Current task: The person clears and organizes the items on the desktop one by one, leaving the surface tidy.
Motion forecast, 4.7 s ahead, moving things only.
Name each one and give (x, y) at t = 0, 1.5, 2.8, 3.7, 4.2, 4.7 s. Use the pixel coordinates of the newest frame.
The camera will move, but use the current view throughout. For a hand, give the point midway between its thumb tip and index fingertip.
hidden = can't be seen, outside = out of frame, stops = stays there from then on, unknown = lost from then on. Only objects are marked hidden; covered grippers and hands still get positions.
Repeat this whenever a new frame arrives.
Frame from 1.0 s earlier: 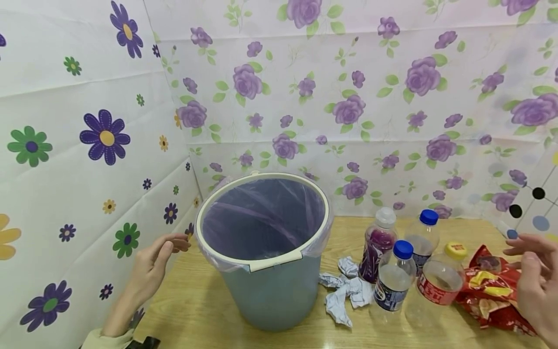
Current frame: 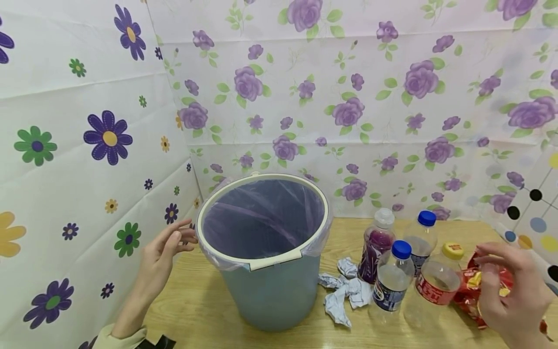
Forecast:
crumpled white paper ball: (337, 307) (337, 307) (333, 304) (342, 287) (348, 278) (353, 267)
left hand: (185, 225) (199, 222) stops

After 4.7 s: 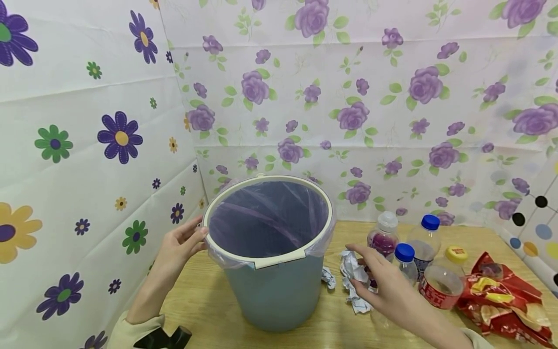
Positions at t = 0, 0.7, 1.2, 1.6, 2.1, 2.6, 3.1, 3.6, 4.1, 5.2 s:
crumpled white paper ball: (356, 269) (358, 247) (354, 231) (347, 219) (332, 208) (311, 199) hidden hidden hidden hidden
right hand: (344, 260) (348, 241) (346, 227) (338, 217) (322, 206) (303, 198) (311, 197) (341, 204) (338, 231) (320, 272)

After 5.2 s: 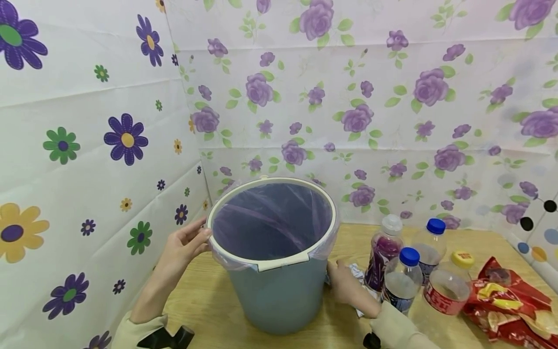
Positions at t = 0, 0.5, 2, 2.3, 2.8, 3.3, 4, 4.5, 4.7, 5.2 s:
crumpled white paper ball: (329, 279) hidden (343, 245) (347, 241) (354, 234) (358, 223) (331, 205) (308, 209) hidden hidden
right hand: (324, 275) (323, 274) (341, 244) (344, 240) (349, 232) (352, 222) (328, 201) (301, 194) (302, 202) (335, 214)

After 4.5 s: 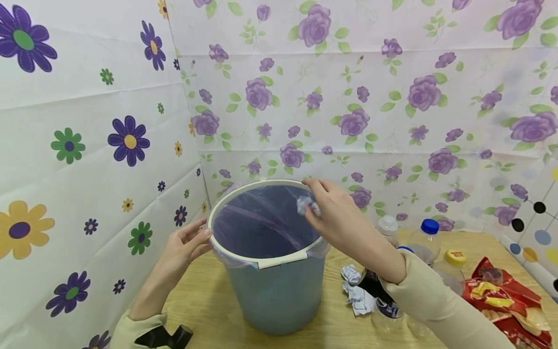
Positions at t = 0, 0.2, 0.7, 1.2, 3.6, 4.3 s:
crumpled white paper ball: (362, 301) (362, 301) (362, 301) (362, 301) (336, 299) (337, 283)
right hand: (300, 194) (301, 202) (333, 214) (339, 243) (334, 299) (330, 284)

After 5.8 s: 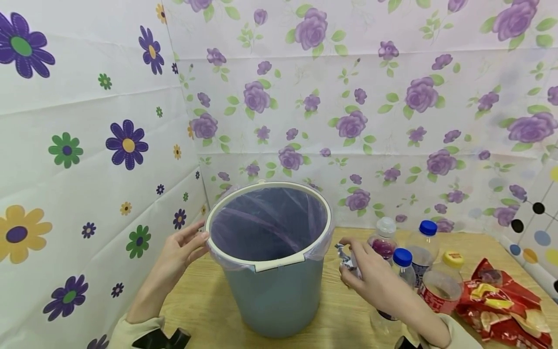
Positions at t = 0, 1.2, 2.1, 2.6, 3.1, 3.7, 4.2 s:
crumpled white paper ball: (347, 259) (347, 223) (327, 201) (306, 199) (283, 249) hidden hidden
right hand: (334, 252) (330, 218) (312, 197) (292, 192) (287, 196) (328, 198) (339, 215)

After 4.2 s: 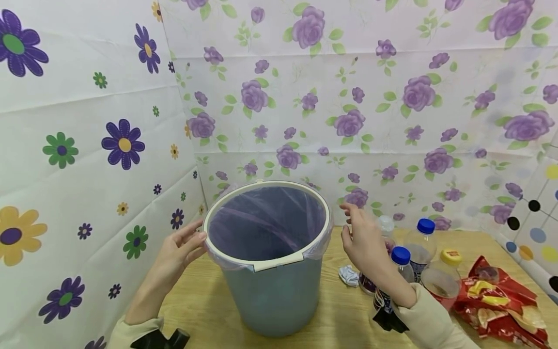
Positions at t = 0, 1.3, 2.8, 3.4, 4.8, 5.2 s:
crumpled white paper ball: (349, 276) (340, 275) hidden (336, 294) (339, 276) (341, 272)
right hand: (337, 214) (327, 275) (331, 302) (329, 291) (328, 273) (329, 268)

